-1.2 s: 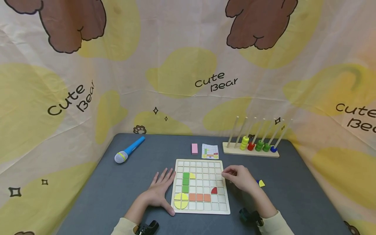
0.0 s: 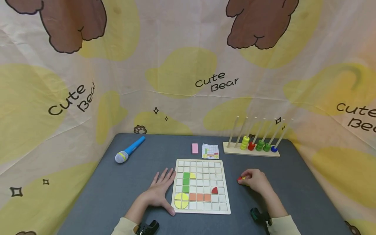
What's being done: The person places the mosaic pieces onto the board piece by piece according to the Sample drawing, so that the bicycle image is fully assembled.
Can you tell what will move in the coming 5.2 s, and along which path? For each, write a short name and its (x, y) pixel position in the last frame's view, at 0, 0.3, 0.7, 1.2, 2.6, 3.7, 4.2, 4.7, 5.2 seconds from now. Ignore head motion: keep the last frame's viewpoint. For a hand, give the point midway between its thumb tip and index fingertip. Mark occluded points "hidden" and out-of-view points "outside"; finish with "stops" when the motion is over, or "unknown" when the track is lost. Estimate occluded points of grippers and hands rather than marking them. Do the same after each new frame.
red square mosaic piece: (240, 179) (239, 179) (236, 175) (229, 175) (221, 191) stops
yellow quarter-circle mosaic piece: (246, 177) (246, 177) (246, 177) (246, 177) (246, 177) hidden (245, 179) (245, 176) (242, 170)
right hand: (239, 180) (237, 181) (234, 177) (226, 176) (219, 190) (235, 175) (243, 176) (243, 179) (236, 173)

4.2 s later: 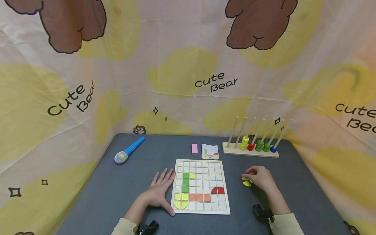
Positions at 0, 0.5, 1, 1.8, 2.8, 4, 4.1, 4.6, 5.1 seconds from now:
yellow quarter-circle mosaic piece: (244, 179) (244, 176) (241, 170) (228, 174) (217, 180) (214, 198) stops
right hand: (243, 176) (242, 179) (236, 173) (223, 177) (214, 182) (212, 198) (212, 197) (221, 185) (236, 182)

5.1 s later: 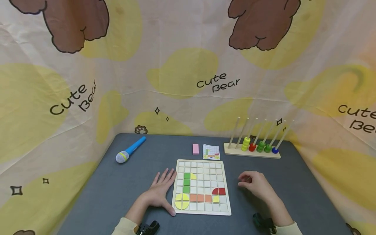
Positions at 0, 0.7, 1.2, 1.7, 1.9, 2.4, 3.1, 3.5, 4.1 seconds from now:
yellow quarter-circle mosaic piece: hidden (248, 184) (248, 182) (244, 181) (242, 183) (231, 187) (223, 198) stops
right hand: (237, 183) (246, 186) (244, 185) (237, 183) (234, 186) (226, 189) (219, 197) (218, 200) (229, 189)

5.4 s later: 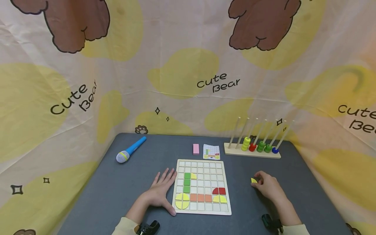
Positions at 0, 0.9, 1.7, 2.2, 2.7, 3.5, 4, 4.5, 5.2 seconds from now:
yellow quarter-circle mosaic piece: (254, 181) (243, 178) (229, 188) (224, 202) (224, 206) stops
right hand: (252, 182) (241, 179) (227, 187) (223, 200) (223, 206) (224, 202) (238, 184) (251, 179) (261, 183)

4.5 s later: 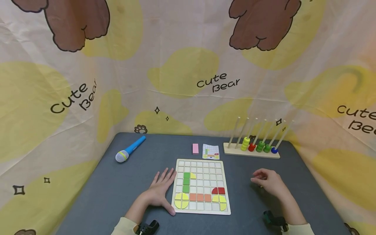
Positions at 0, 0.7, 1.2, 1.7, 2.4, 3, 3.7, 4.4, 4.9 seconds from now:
yellow quarter-circle mosaic piece: hidden (262, 183) (262, 183) (263, 182) (247, 181) (236, 183) (226, 192) (216, 204) (215, 205)
right hand: (251, 178) (261, 183) (261, 185) (262, 185) (245, 180) (236, 184) (225, 192) (215, 203) (214, 206)

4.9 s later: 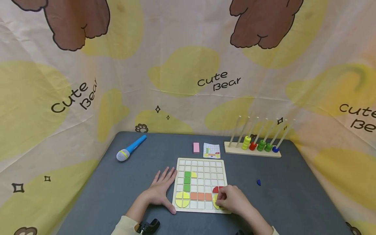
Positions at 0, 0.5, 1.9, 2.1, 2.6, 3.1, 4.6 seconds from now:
small dark blue mosaic piece: (258, 182) (258, 182) (258, 182) (258, 182) (259, 181) (259, 181) (249, 178)
right hand: (215, 205) (214, 205) (222, 195) (230, 189) (249, 181) (254, 180) (246, 181)

